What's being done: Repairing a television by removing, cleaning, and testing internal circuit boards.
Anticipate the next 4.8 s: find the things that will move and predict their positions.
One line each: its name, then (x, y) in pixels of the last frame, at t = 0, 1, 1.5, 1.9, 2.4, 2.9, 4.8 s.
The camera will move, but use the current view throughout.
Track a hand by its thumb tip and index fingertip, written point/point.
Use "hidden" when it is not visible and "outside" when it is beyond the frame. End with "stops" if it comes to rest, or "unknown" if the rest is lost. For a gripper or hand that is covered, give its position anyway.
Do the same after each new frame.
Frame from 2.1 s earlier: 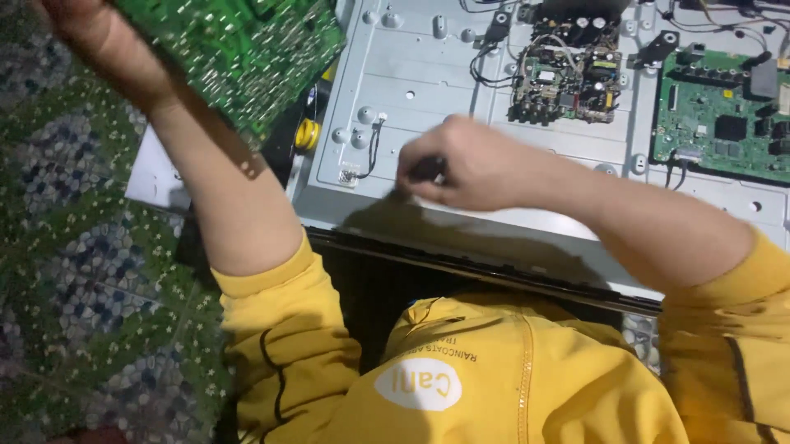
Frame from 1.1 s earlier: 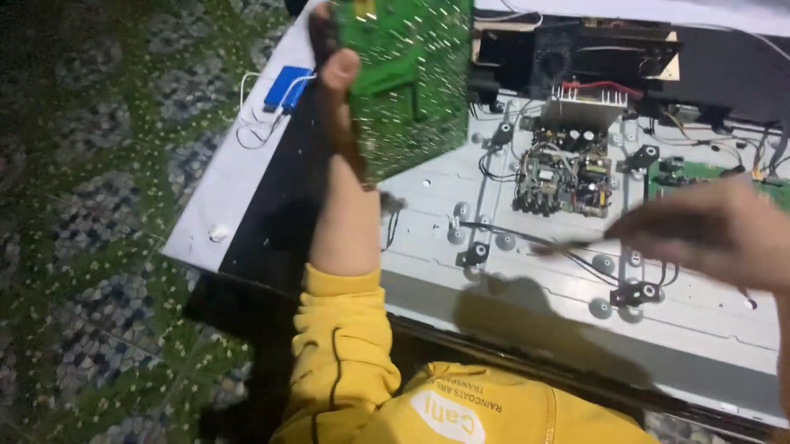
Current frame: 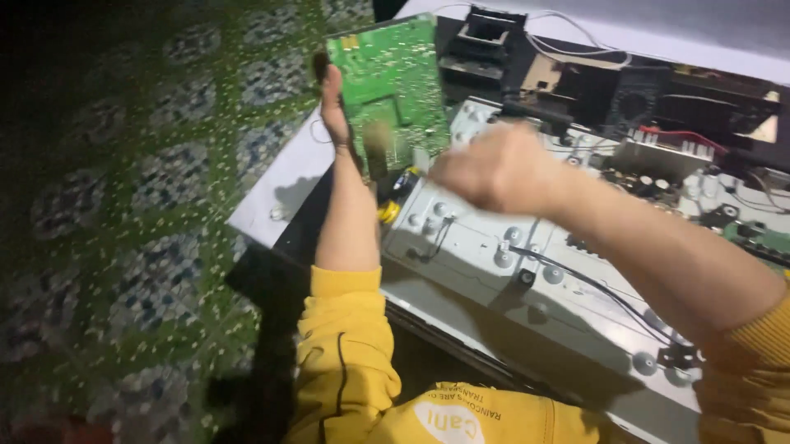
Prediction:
green and orange power circuit board: (389, 96) (413, 74) (445, 93) (440, 92) (458, 102) (469, 86) (476, 192)
small paintbrush: (426, 170) (470, 195) (463, 187) (457, 180) (543, 69) hidden outside
left hand: (334, 68)/(372, 53) (363, 30)/outside (403, 53)/(424, 20) (390, 56)/(411, 35) (410, 61)/(421, 42) (491, 75)/(479, 64) (535, 168)/(543, 159)
right hand: (436, 158)/(439, 168) (491, 192)/(487, 197) (519, 105)/(499, 91) (484, 188)/(480, 187) (543, 124)/(551, 141) (640, 216)/(624, 205) outside

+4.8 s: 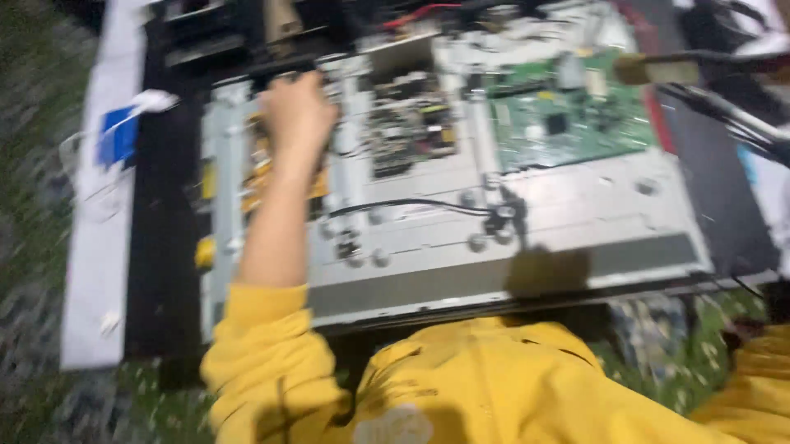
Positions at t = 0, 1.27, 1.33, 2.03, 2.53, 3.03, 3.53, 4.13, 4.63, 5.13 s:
left hand: (321, 105)/(325, 90) (321, 102)/(313, 99) (319, 102)/(311, 99) (316, 119)/(329, 108) (318, 117)/(333, 106) (322, 120)/(332, 107) (312, 128)/(321, 110) stops

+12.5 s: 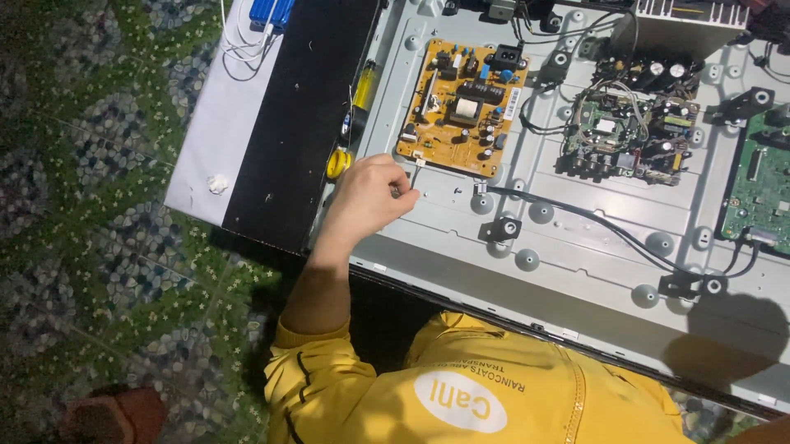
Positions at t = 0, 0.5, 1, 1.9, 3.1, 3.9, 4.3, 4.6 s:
short black cable with white connector: (412, 179) (412, 199) stops
left hand: (415, 191)/(403, 196) (441, 77)/(432, 76) (458, 40)/(457, 19) (457, 74)/(461, 52) (453, 73)/(455, 54) (456, 75)/(458, 55) (458, 80)/(460, 60) (458, 83)/(459, 63)

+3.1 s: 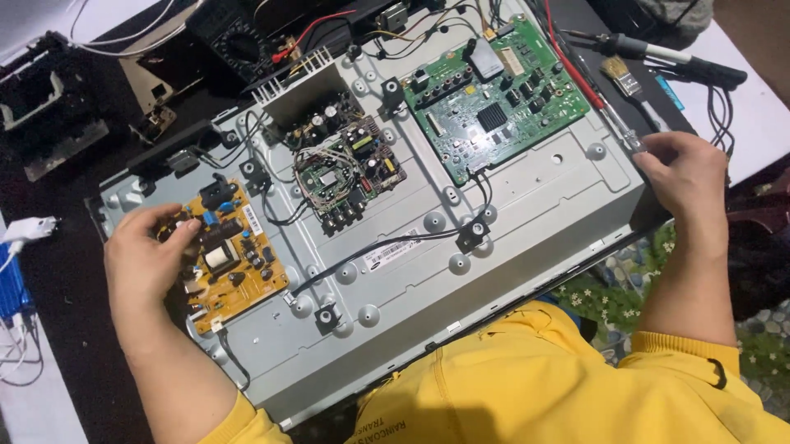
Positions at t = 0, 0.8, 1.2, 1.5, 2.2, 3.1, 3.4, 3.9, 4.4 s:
metal tweezers: (623, 133) (640, 150) (640, 150) (640, 150) hidden hidden hidden hidden hidden
red multimeter probe: (588, 89) (588, 89) (565, 55) (578, 73) (595, 92) outside outside outside hidden
black multimeter probe: (597, 81) (597, 81) (593, 72) (590, 67) (569, 4) outside outside outside (253, 4)
left hand: (192, 225)/(181, 210) (196, 224)/(184, 209) (200, 227)/(188, 211) (202, 229)/(190, 214) (189, 224)/(176, 207) (217, 55)/(210, 45) (242, 62)/(232, 70) (251, 69)/(249, 72) (250, 73)/(252, 73)
right hand: (641, 156)/(646, 144) (628, 92)/(626, 78) (573, 47)/(595, 58) (591, 83)/(580, 65) outside outside outside (240, 18)/(243, 16) (250, 22)/(249, 16)

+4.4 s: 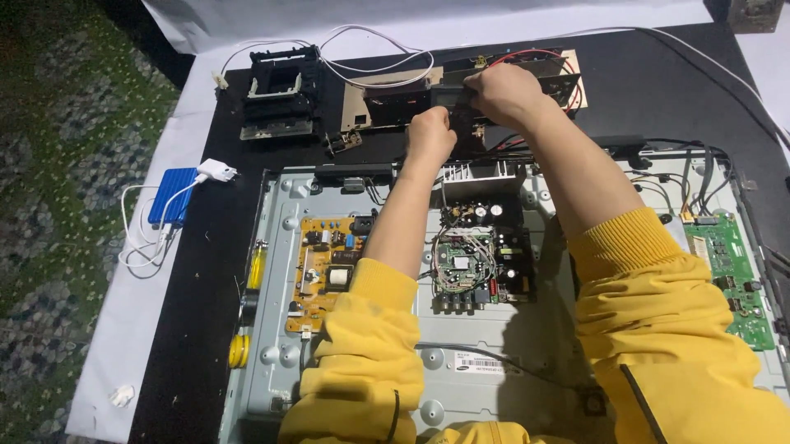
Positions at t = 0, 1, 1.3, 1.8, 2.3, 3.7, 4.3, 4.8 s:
red multimeter probe: hidden hidden (578, 120) (483, 142) (364, 171) hidden (349, 281) (350, 226)
black multimeter probe: (479, 84) (480, 86) (528, 45) (460, 85) (369, 138) (369, 200) (373, 199) (408, 200)
left hand: (444, 133)/(446, 135) (450, 123)/(444, 143) (441, 93)/(418, 112) (498, 148)/(505, 102) (364, 185)/(370, 182) (304, 239)/(312, 219) (330, 293)/(337, 297) (352, 231)/(347, 227)
right hand: (471, 98)/(471, 92) (481, 90)/(470, 87) (518, 58)/(497, 28) unknown

